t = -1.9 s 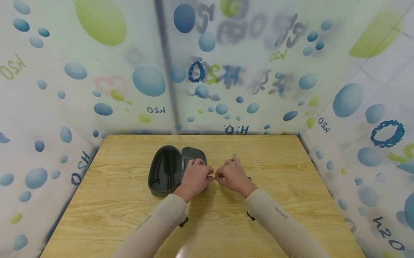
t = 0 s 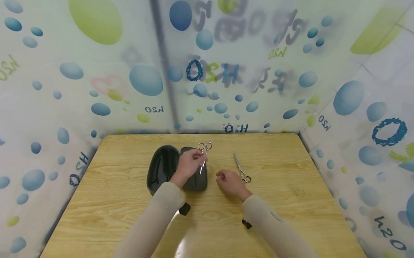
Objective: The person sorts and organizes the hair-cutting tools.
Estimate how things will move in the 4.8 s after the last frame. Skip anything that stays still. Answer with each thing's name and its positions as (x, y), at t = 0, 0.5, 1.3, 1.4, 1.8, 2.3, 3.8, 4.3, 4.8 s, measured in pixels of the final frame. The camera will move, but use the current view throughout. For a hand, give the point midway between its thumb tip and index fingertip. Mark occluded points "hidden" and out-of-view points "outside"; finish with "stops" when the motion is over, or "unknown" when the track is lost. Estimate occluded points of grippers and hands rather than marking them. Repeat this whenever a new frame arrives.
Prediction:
gray zippered tool case: (175, 167) (182, 170) (181, 168) (182, 168) (182, 167) (182, 172) (182, 180) stops
silver hair-cutting scissors: (203, 157) (194, 149) (186, 141) (185, 140) (179, 138) (178, 143) (184, 156) (185, 162) (188, 170)
left hand: (203, 156) (193, 145) (183, 136) (182, 136) (176, 134) (175, 138) (181, 147) (183, 153) (183, 156)
right hand: (213, 177) (204, 180) (201, 179) (201, 179) (204, 177) (207, 178) (207, 184) stops

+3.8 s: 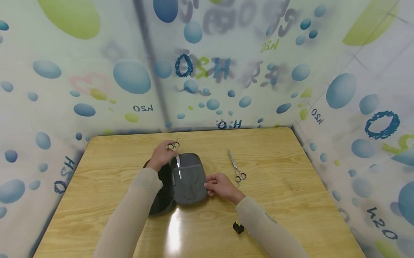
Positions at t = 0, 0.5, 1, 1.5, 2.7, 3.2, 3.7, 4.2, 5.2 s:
gray zippered tool case: (175, 183) (174, 184) (174, 184) (174, 184) (172, 188) (166, 192) stops
silver hair-cutting scissors: (177, 156) (178, 163) (180, 171) (181, 173) (182, 176) (179, 178) stops
silver thinning scissors: (235, 168) (235, 168) (235, 168) (235, 168) (235, 168) (235, 168) (232, 167) (232, 166) (227, 171)
left hand: (173, 147) (175, 152) (175, 156) (175, 161) (175, 161) (176, 161) (177, 162) (178, 163) (182, 160)
right hand: (201, 184) (201, 184) (201, 184) (201, 184) (201, 189) (225, 168) (233, 172) (233, 171) (229, 173)

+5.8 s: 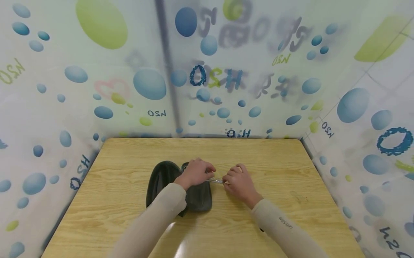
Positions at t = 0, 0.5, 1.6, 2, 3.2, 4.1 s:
silver thinning scissors: (219, 181) (220, 182) (212, 173) (206, 163) (194, 156) (192, 155)
left hand: (211, 173) (217, 182) (210, 174) (205, 163) (190, 154) (190, 154)
right hand: (221, 181) (216, 181) (226, 165) (216, 183) (207, 188) (207, 185)

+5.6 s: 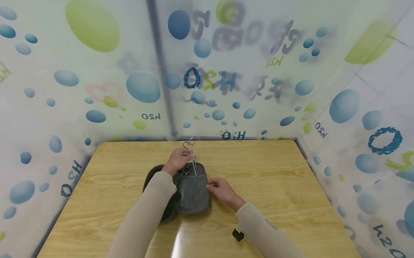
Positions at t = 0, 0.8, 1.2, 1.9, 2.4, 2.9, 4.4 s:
silver thinning scissors: (192, 156) (189, 155) (187, 156) (186, 156) (193, 159) (196, 162) (198, 179)
left hand: (190, 156) (186, 153) (183, 154) (183, 155) (189, 159) (192, 161) (192, 166)

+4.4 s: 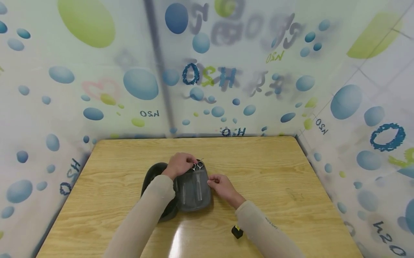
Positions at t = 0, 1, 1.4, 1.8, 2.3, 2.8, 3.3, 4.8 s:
gray zippered tool case: (179, 189) (179, 191) (179, 191) (180, 192) (181, 190) (181, 191) (180, 191) (189, 186)
left hand: (191, 164) (193, 163) (194, 164) (191, 165) (189, 162) (181, 160) (180, 160) (154, 180)
right hand: (204, 181) (204, 180) (205, 180) (206, 180) (207, 178) (206, 174) (204, 174) (210, 169)

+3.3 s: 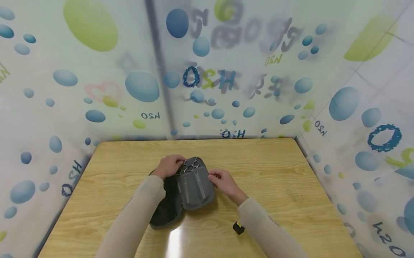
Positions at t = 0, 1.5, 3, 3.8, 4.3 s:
gray zippered tool case: (180, 192) (189, 186) (193, 178) (198, 179) (200, 183)
left hand: (180, 161) (154, 181) (174, 177) (174, 163) (177, 162)
right hand: (205, 175) (210, 170) (188, 184) (191, 193) (219, 184)

